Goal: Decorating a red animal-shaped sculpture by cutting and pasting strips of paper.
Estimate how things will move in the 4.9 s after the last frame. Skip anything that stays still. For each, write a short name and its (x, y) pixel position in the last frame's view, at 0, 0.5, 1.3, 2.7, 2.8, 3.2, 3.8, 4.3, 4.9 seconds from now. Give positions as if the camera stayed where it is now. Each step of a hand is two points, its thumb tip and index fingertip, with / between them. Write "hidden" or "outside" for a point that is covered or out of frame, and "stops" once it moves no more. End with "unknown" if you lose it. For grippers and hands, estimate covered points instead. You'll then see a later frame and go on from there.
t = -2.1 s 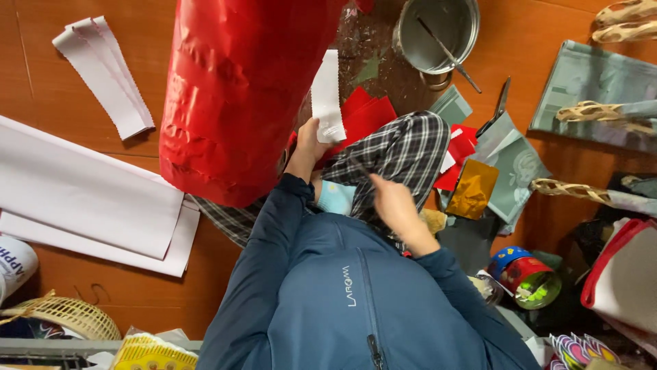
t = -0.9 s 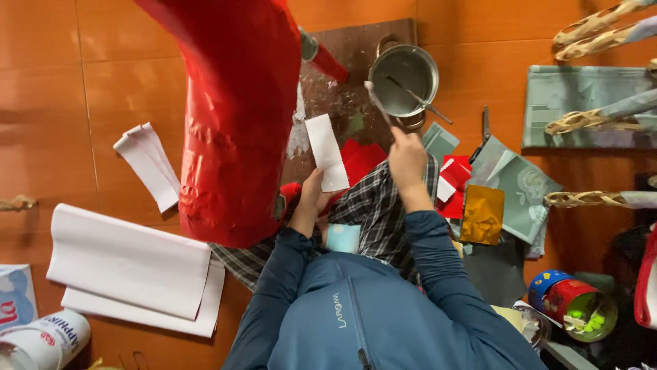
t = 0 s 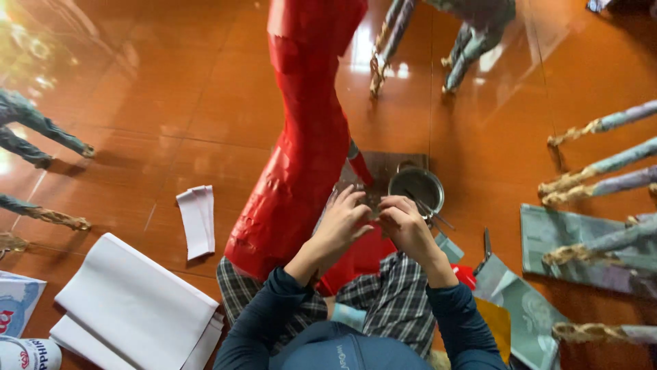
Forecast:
red paper horse sculpture: (306, 149) (306, 149) (306, 149) (306, 149) (306, 149) (306, 149) (306, 149) (311, 132) (358, 114)
red paper strip with white back: (374, 219) (334, 85) outside (300, 19) (300, 21) (301, 20) (306, 22) hidden hidden
left hand: (374, 226)/(369, 212) (270, 63)/(267, 63) outside/(237, 0) outside outside outside outside (188, 216)/(199, 210) (272, 227)/(259, 205)
right hand: (373, 220)/(377, 216) (401, 130)/(400, 122) (379, 19)/(364, 36) (348, 44)/(352, 35) (352, 46)/(363, 23) (336, 48)/(357, 11) (330, 63)/(369, 19) (355, 145)/(349, 107) (369, 148)/(368, 135)

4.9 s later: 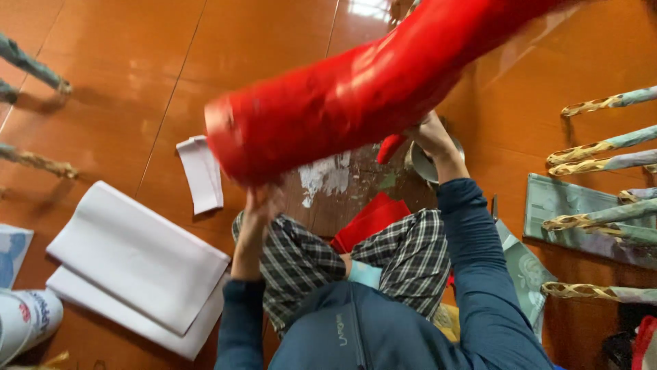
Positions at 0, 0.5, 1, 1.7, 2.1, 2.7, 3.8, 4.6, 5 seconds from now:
red paper horse sculpture: (395, 87) (388, 53) (380, 76) (388, 49) (386, 88) (366, 100) (366, 100) (333, 67) (336, 66)
red paper strip with white back: (374, 222) (374, 222) (374, 222) (374, 222) (374, 222) (370, 229) (342, 236) stops
red paper strip with white back: (366, 211) hidden hidden hidden hidden (358, 226) (354, 240) hidden hidden
left hand: (280, 207)/(264, 183) (355, 185)/(339, 156) (324, 190)/(313, 167) (325, 161)/(317, 138) (314, 196)/(290, 173) (345, 252)/(335, 245) (338, 260)/(333, 257) (317, 225)/(321, 201) (313, 226)/(320, 207)
right hand: (393, 126)/(393, 111) (334, 145)/(349, 138) (377, 174)/(384, 167) (375, 156)/(383, 148) (380, 197)/(387, 195) (355, 240)/(357, 244) (349, 237)/(367, 213) (317, 125)/(340, 109) (324, 117)/(336, 108)

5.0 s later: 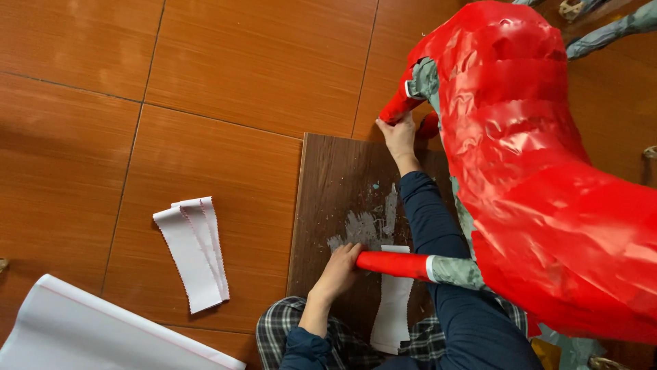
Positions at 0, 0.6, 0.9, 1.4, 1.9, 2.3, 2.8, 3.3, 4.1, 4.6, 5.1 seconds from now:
red paper horse sculpture: (518, 170) (527, 183) (596, 253) (635, 287) (627, 318) (604, 280) (554, 269) stops
thin glue brush: (561, 300) (561, 300) (561, 300) (561, 300) (561, 300) (561, 300) (561, 300) (561, 300) (559, 301) (543, 318) (457, 366)
red paper strip with white back: (392, 298) (392, 298) (392, 298) (392, 298) (392, 298) (392, 298) (392, 298) (371, 299) (383, 288) (377, 271) (367, 266)
left hand: (356, 276)/(365, 250) (348, 271)/(357, 245) (362, 264)/(354, 227) (358, 257)/(346, 230) (390, 237)/(376, 218) (395, 232)/(383, 218) (378, 254)/(354, 229) (366, 316)/(363, 308) (371, 293)/(364, 288) (367, 281)/(364, 279) (367, 286)/(357, 275)
right hand: (375, 119)/(394, 110) (362, 139)/(406, 117) (384, 289)/(381, 281) (448, 281)/(455, 267) (460, 263)/(486, 247) (464, 256)/(488, 238) (444, 274)/(468, 257) (365, 313)/(367, 305) (504, 257)/(505, 255) (498, 287)/(493, 273) (442, 323)/(432, 308)

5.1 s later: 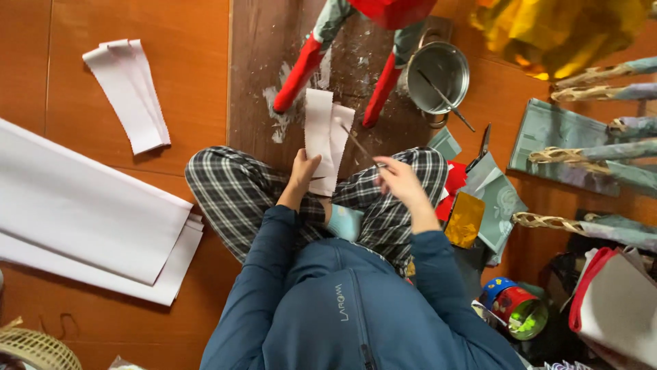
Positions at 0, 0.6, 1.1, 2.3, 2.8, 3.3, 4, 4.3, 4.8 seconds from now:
thin glue brush: (361, 147) (324, 161) (360, 162) (362, 132) (348, 120) (432, 124) (474, 170) (514, 214) (514, 214)
red paper strip with white back: (318, 134) (310, 122) (311, 122) (327, 146) (339, 150) (366, 215) outside hidden hidden
left hand: (321, 155)/(314, 149) (304, 148)/(310, 149) (306, 144)/(305, 143) (312, 162)/(311, 159) (319, 158)/(319, 153) (324, 173)/(328, 169) (329, 184)/(331, 178) (335, 154)/(340, 157) unknown
right hand: (382, 167)/(374, 156) (348, 190)/(339, 180) (370, 202)/(363, 187) (362, 159)/(357, 143) (353, 146)/(347, 130) (425, 146)/(426, 133) (451, 223)/(450, 222) outside unknown

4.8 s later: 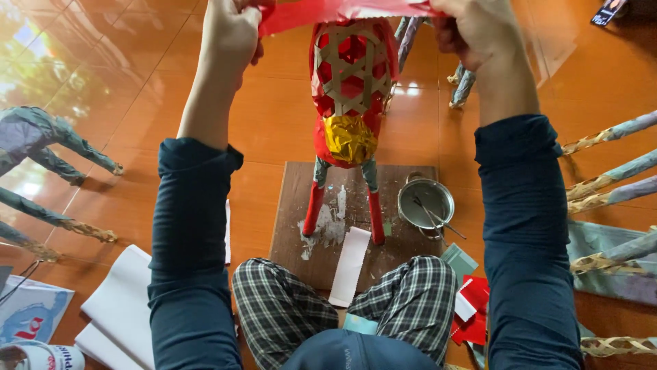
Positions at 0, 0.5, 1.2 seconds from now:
left hand: (254, 9)/(270, 7) (298, 58)/(307, 45) (315, 78)/(322, 57)
right hand: outside/(431, 8) (404, 43)/(394, 33) (372, 90)/(387, 60)

